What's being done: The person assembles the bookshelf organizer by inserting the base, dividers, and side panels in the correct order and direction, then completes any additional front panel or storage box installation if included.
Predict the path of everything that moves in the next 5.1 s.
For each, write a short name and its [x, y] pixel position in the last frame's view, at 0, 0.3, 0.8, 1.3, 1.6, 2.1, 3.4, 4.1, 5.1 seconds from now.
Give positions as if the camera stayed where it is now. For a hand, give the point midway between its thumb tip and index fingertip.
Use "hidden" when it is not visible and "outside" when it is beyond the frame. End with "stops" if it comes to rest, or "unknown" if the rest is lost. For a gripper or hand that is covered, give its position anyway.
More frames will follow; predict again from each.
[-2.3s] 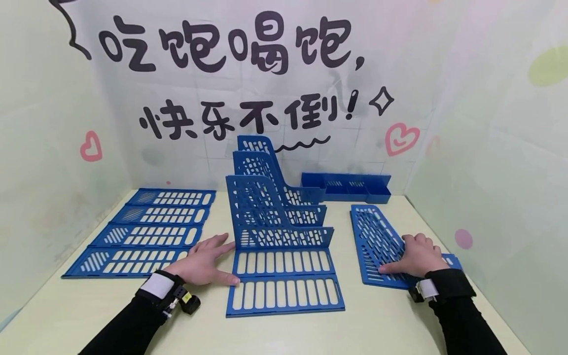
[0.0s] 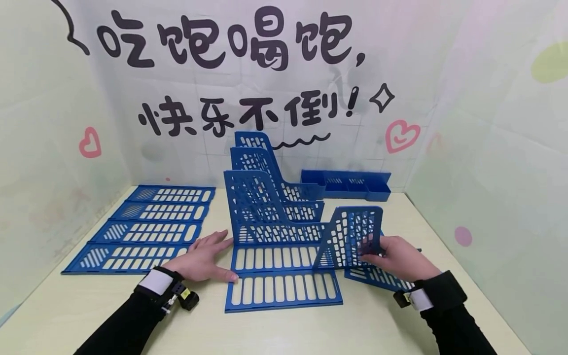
blue slotted L-shaped divider: [353, 243] [352, 242] [351, 247] [327, 257] [314, 254] [278, 254] [261, 247] [260, 236] [260, 236]
blue slotted L-shaped side panel: [380, 277] [380, 277] [380, 277] [380, 277] [380, 277] [380, 277] [380, 277] [374, 261] [374, 249]
right hand: [353, 259] [356, 258] [354, 254] [335, 260] [322, 262] [292, 262] [272, 252] [370, 264] [370, 250]

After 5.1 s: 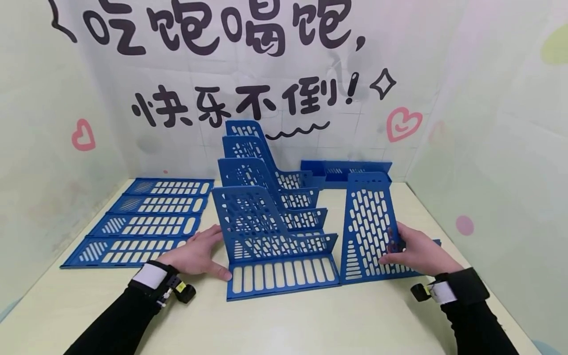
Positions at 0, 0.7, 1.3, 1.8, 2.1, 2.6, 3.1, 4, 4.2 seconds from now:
blue slotted L-shaped divider: [261, 232] [261, 232] [261, 232] [261, 232] [253, 227] [276, 217] [268, 219] [327, 249] [335, 248]
blue slotted L-shaped side panel: [374, 240] [349, 258] [272, 275] [267, 273] [268, 277] [272, 273] [258, 272] [327, 293] [334, 290]
blue organizer base with upright dividers: [278, 213] [278, 213] [278, 213] [278, 213] [275, 218] [296, 207] [291, 204] [336, 208] [345, 206]
right hand: [370, 240] [345, 273] [284, 284] [273, 278] [339, 235] [349, 240] [343, 241] [407, 234] [417, 233]

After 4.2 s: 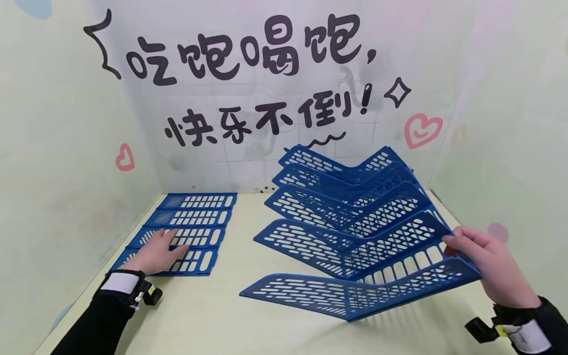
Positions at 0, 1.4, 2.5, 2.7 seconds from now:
blue slotted L-shaped divider: [351, 256] [427, 264] stops
blue slotted L-shaped side panel: [353, 298] [445, 303] stops
blue organizer base with upright dividers: [360, 215] [423, 220] stops
flat blue four-section back panel: [184, 230] [241, 246] [258, 262] [257, 263]
left hand: [176, 238] [239, 276] [254, 252] [250, 250]
right hand: [438, 241] [478, 216] [476, 102] [403, 76]

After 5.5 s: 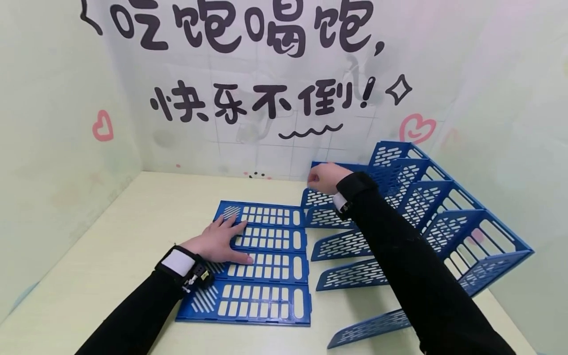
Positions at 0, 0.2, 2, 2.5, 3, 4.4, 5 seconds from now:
blue slotted L-shaped divider: [435, 254] [435, 252] [425, 248] [428, 260] [434, 258] [432, 251] [433, 249]
blue slotted L-shaped side panel: [470, 283] [471, 280] [463, 284] [459, 302] [471, 291] [438, 317] [426, 322]
blue organizer base with upright dividers: [419, 212] [419, 211] [411, 207] [411, 211] [414, 209] [410, 209] [408, 207]
right hand: [301, 190] [306, 211] [297, 192] [297, 191] [299, 214] [324, 261] [308, 233]

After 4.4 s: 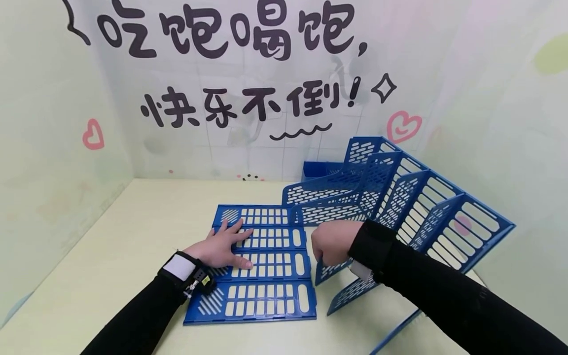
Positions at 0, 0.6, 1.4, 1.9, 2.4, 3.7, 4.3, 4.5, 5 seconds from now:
blue slotted L-shaped divider: [419, 243] [420, 241] [402, 242] [409, 234] hidden [399, 238] [392, 238] stops
blue slotted L-shaped side panel: [426, 307] [415, 312] [401, 309] [397, 313] hidden [431, 268] [426, 264] [423, 273] [422, 273]
blue organizer base with upright dividers: [397, 203] [395, 202] [385, 199] [386, 201] hidden [386, 201] stops
right hand: [315, 258] [300, 232] [287, 230] [312, 291] unknown

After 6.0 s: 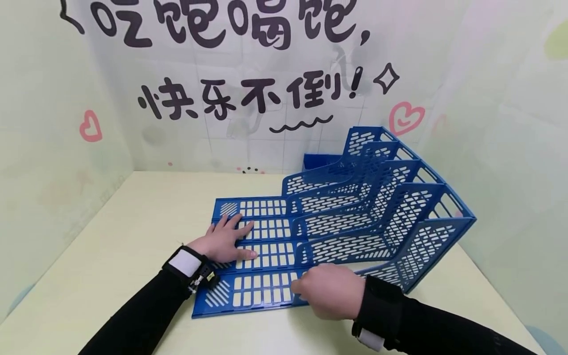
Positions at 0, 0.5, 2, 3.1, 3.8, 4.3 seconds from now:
blue slotted L-shaped divider: [392, 235] [392, 235] [425, 222] [404, 228] [408, 227] [410, 221]
blue slotted L-shaped side panel: [408, 268] [382, 285] [404, 281] [435, 266] [407, 274] [399, 276]
blue organizer base with upright dividers: [384, 193] [384, 193] [405, 190] [396, 189] [397, 186] [391, 187]
flat blue four-section back panel: [259, 248] [258, 249] [277, 247] [276, 245] [277, 245] hidden
left hand: [249, 237] [218, 247] [236, 248] [237, 242] [245, 248] unknown
right hand: [295, 300] [286, 222] [306, 199] [296, 181] [311, 194] [300, 194]

